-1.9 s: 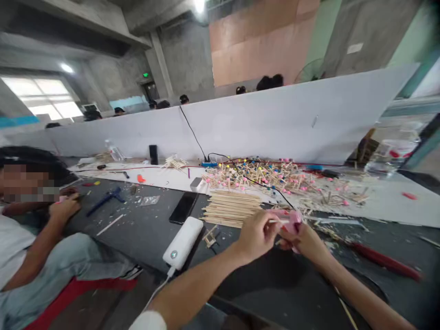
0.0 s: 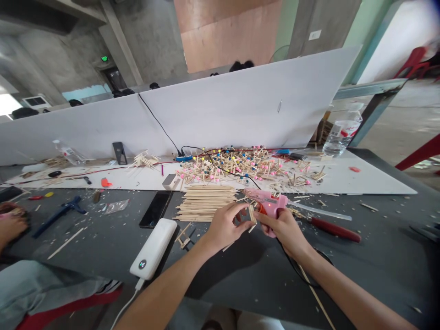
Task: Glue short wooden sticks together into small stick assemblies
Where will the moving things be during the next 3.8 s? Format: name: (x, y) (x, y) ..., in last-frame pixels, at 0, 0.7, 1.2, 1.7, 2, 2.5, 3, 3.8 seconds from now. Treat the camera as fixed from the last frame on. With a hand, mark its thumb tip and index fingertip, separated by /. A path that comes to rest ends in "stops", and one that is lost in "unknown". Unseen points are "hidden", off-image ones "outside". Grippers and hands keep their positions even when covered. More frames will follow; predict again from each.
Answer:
pink hot glue gun: (270, 204) (283, 207) stops
small panel of glued wooden sticks: (252, 214) (237, 198) (236, 198) (237, 198) (237, 198) (238, 199) stops
left hand: (256, 223)/(253, 208) (240, 204)/(235, 196) (239, 203)/(235, 196) (239, 203)/(236, 195) (239, 204)/(236, 195) (240, 205)/(237, 196) (241, 206)/(237, 196) (242, 208)/(239, 197)
right hand: (253, 211)/(256, 213) (264, 210)/(270, 219) (263, 216)/(269, 224) (262, 218)/(269, 225) (263, 219)/(269, 225) (263, 220)/(270, 226) (263, 217)/(269, 224) (263, 214)/(271, 220)

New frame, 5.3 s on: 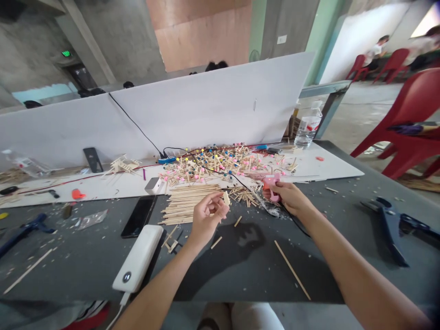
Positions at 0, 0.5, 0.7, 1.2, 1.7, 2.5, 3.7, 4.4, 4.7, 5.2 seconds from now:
small panel of glued wooden sticks: (226, 198) (228, 199) (227, 198) (226, 198) (228, 200) (228, 199) (235, 208) stops
short wooden stick: (238, 221) (238, 221) (238, 221) (238, 221) (236, 220) (234, 225) (240, 207) stops
left hand: (229, 206)/(225, 195) (231, 207)/(226, 196) (230, 205)/(225, 195) (230, 205)/(224, 195) (232, 207)/(227, 196) (231, 207)/(226, 195) (239, 218)/(235, 203) stops
right hand: (264, 185)/(267, 187) (272, 187)/(273, 189) (255, 201)/(253, 202) (237, 225)/(240, 218) (235, 224)/(242, 220) (244, 233)/(231, 219) (242, 219)/(239, 200) stops

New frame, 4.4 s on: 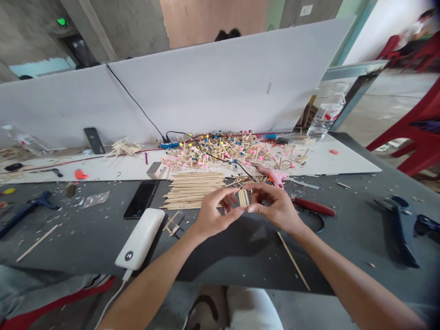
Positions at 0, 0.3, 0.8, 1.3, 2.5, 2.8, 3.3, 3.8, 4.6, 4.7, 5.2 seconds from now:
right hand: (246, 208)/(242, 189) (245, 209)/(243, 189) (246, 208)/(243, 190) (246, 207)/(243, 190) (246, 207)/(243, 192) (246, 208)/(244, 192) (248, 208)/(245, 190) (254, 197)/(249, 185) (262, 181)/(264, 191) (261, 183)/(263, 192) (255, 185)/(257, 194)

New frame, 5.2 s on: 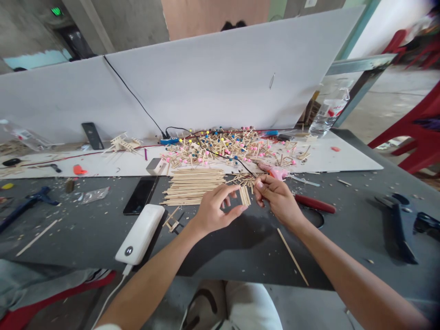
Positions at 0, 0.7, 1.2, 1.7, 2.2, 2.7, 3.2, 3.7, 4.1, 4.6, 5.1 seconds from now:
small panel of glued wooden sticks: (245, 196) (245, 196) (243, 194) (243, 193) (243, 193) (238, 188) (233, 207) (232, 212) (234, 215) stops
left hand: (245, 207)/(243, 189) (245, 208)/(243, 190) (245, 206)/(242, 187) (243, 205)/(240, 187) (243, 204)/(240, 187) (240, 199)/(234, 182) (235, 211)/(229, 203) (236, 216)/(225, 211) (226, 214)/(228, 211) (231, 214)/(230, 213) (231, 213)/(230, 212)
right hand: (256, 181)/(258, 190) (251, 186)/(255, 182) (249, 197)/(245, 185) (249, 198)/(245, 186) (248, 198)/(245, 185) (247, 195)/(247, 199) (248, 186)/(253, 194) (246, 202)/(245, 200) (243, 218)/(239, 211) (240, 213)/(239, 212) (240, 213)/(240, 213)

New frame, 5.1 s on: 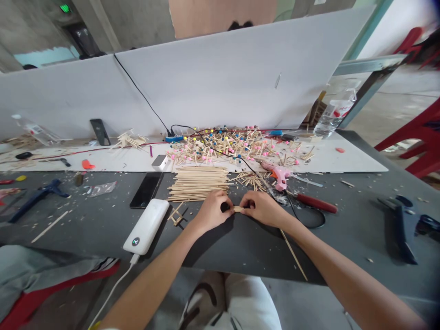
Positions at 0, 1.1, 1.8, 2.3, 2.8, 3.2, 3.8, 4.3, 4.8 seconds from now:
left hand: (234, 209)/(233, 208) (234, 209)/(235, 213) (235, 209)/(234, 213) (234, 209)/(234, 214) (233, 209)/(233, 215) (233, 209)/(234, 213) (234, 210)/(239, 199) stops
right hand: (243, 210)/(242, 209) (244, 209)/(243, 214) (244, 209)/(243, 213) (245, 209)/(243, 213) (244, 209)/(242, 214) (243, 209)/(241, 213) (243, 208)/(240, 212) (242, 209)/(241, 207) (244, 199)/(243, 202)

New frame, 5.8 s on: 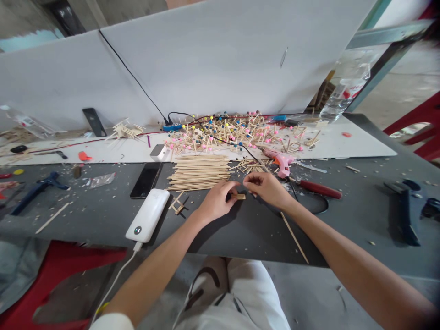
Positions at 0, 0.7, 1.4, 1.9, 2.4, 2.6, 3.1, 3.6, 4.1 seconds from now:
right hand: (244, 184)/(245, 187) (251, 185)/(245, 182) (245, 198)/(237, 184) (246, 198)/(238, 186) (246, 197)/(237, 184) (245, 196)/(237, 184) (246, 196)/(241, 184) (247, 188)/(246, 189) (250, 188)/(244, 188)

